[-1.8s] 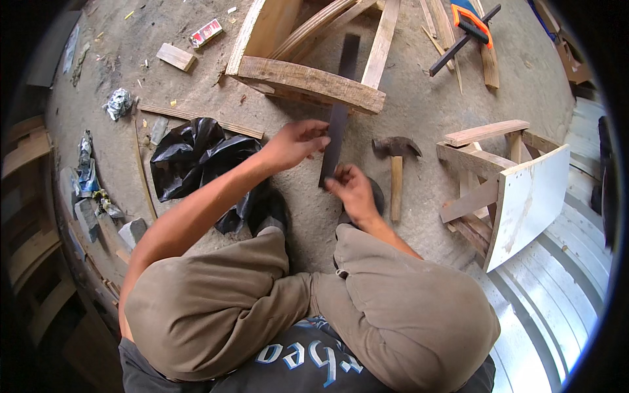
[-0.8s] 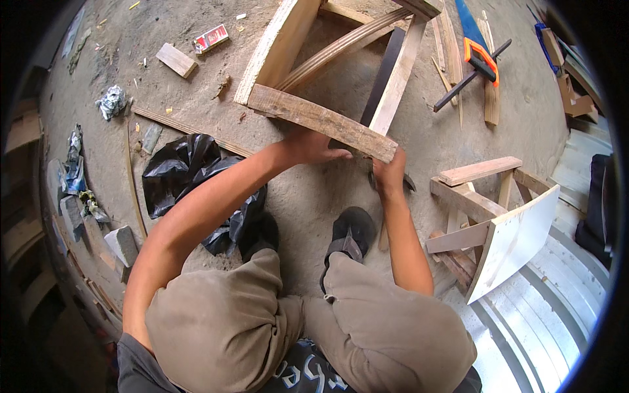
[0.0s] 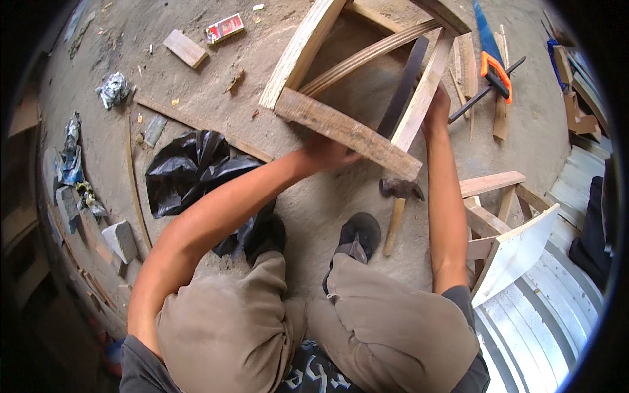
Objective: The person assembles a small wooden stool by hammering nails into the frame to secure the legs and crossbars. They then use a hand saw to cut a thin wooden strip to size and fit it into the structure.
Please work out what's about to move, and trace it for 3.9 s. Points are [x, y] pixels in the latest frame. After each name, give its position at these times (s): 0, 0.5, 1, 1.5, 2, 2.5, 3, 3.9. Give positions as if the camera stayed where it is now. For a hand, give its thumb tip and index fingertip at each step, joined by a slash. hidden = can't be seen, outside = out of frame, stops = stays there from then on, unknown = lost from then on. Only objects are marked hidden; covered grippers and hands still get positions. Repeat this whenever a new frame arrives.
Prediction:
right hand: [427, 76]/[419, 73] [417, 51]/[423, 50] [411, 47]/[409, 54] [408, 53]/[407, 51] [410, 53]/[397, 57] [409, 51]/[389, 59] [406, 52]/[403, 55] [408, 57]/[415, 55]

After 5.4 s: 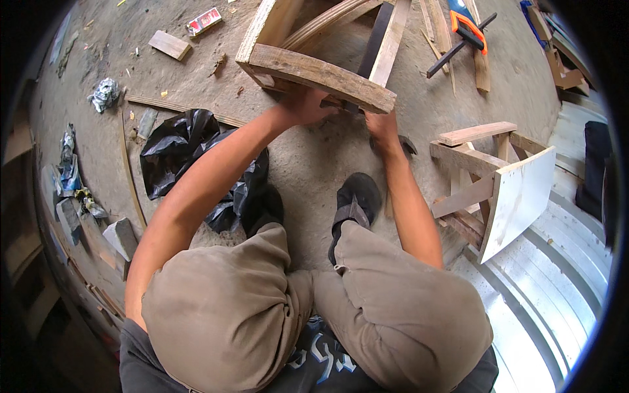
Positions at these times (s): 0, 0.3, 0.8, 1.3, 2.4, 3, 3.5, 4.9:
left hand: [338, 110]/[341, 90] [340, 109]/[345, 90] [342, 110]/[345, 90] [346, 113]/[351, 92] [329, 103]/[333, 91] [252, 144]/[253, 137] [227, 185]/[224, 172] [241, 157]/[242, 155]
right hand: [364, 104]/[360, 93] [366, 101]/[363, 90] [366, 100]/[364, 91] [364, 105]/[365, 98] [381, 103]/[375, 96] [285, 147]/[284, 139] [245, 172]/[246, 167] [260, 149]/[258, 148]

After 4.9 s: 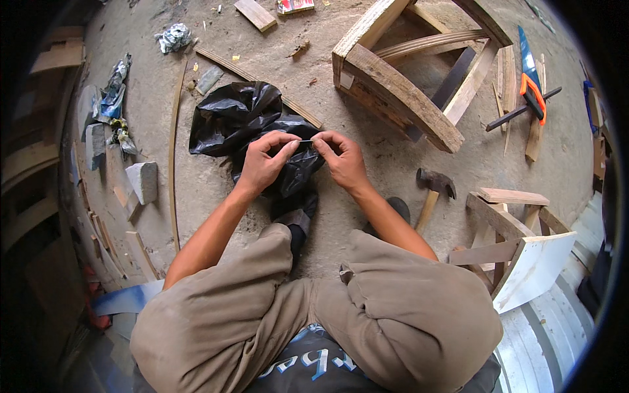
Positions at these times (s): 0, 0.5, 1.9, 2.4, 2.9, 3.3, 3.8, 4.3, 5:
black plastic bag: [251, 128] [249, 130] [258, 141] [253, 125] stops
small metal nail: [306, 141] hidden hidden [344, 145] [389, 140] [420, 137] [425, 146] [422, 145] [416, 142]
left hand: [295, 145]/[296, 144] [275, 163]/[275, 152] [253, 129]/[246, 128] [316, 124]/[313, 120] [396, 139]/[405, 122] [406, 140]/[419, 128] [406, 140]/[416, 128] [407, 138]/[416, 128] [384, 154]/[396, 139]
right hand: [315, 144]/[313, 143] [301, 152]/[299, 143] [282, 89]/[278, 90] [351, 143]/[349, 136] [424, 148]/[425, 144] [422, 137]/[425, 134] [421, 144]/[423, 139] [417, 140]/[420, 134] [411, 140]/[415, 134]

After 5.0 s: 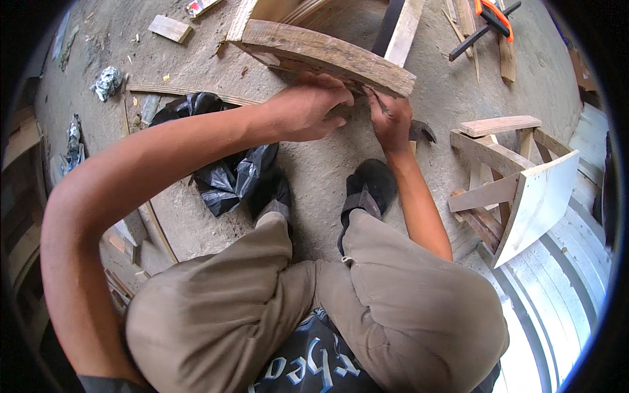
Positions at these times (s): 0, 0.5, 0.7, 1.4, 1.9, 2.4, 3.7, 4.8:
claw hammer with wooden handle: [414, 146] [414, 146] [414, 146] [414, 146] [410, 147] [397, 128] [404, 134] [402, 137]
left hand: [341, 120]/[349, 100] [363, 95]/[366, 84] [359, 92]/[361, 84] [352, 90]/[352, 87] [356, 90]/[356, 87] [352, 91]/[358, 82] [352, 91]/[356, 89] [348, 90]/[348, 87]
right hand: [369, 96]/[372, 88] [371, 99]/[374, 90] [369, 98]/[376, 88] [405, 154]/[416, 146] [397, 157]/[411, 151] [376, 137]/[390, 120] [394, 149]/[406, 130] [395, 149]/[406, 138]

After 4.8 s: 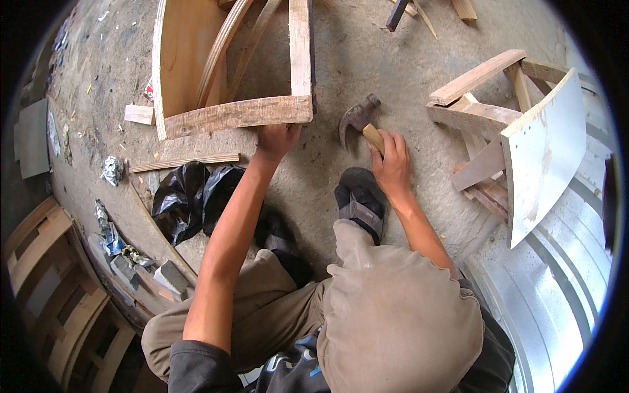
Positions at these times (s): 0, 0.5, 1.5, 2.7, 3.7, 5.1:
claw hammer with wooden handle: [371, 134] [352, 147] [346, 144] [353, 138] [351, 141] [352, 151]
left hand: [302, 110]/[301, 107] [303, 110]/[303, 105] [301, 110]/[303, 102] [303, 116]/[304, 105] [304, 116]/[303, 103] [302, 118]/[296, 95]
right hand: [373, 147]/[381, 131] [347, 157]/[348, 140] [342, 156]/[345, 138] [347, 151]/[345, 143] [345, 153]/[346, 141] [345, 161]/[343, 145]

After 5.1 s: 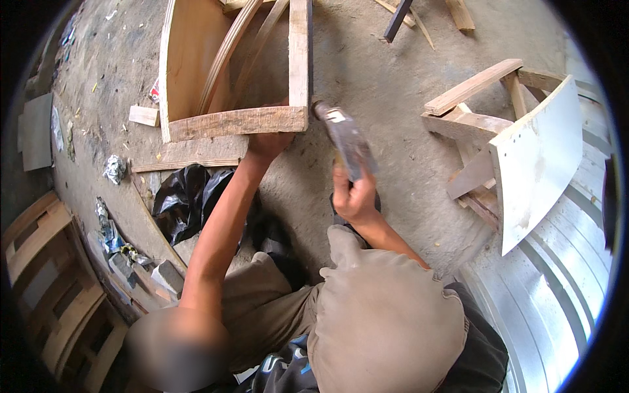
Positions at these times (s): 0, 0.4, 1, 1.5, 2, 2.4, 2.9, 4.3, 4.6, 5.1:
dark thin wooden strip: [311, 54] [308, 52] [309, 50] [308, 52] [307, 55] [308, 54] [306, 54] [308, 50] [296, 50] hidden
claw hammer with wooden handle: [346, 157] [336, 146] [335, 144] [345, 143] [346, 142] [339, 140] [336, 136] [331, 144] [374, 133] [372, 139]
left hand: [300, 125]/[295, 102] [303, 127]/[297, 104] [299, 122]/[295, 106] [301, 120]/[298, 99] [312, 122]/[302, 97] [314, 121]/[304, 94] [313, 120]/[304, 96] [307, 116]/[301, 96] [298, 112]/[292, 98] [317, 84]/[304, 90]
right hand: [339, 167]/[338, 151] [335, 159]/[335, 153] [332, 154]/[331, 154] [339, 157]/[342, 150] [346, 154]/[343, 148] [341, 152]/[344, 150] [339, 141]/[337, 138] [346, 148]/[332, 149] [374, 144]/[384, 125] [372, 98]/[387, 80]

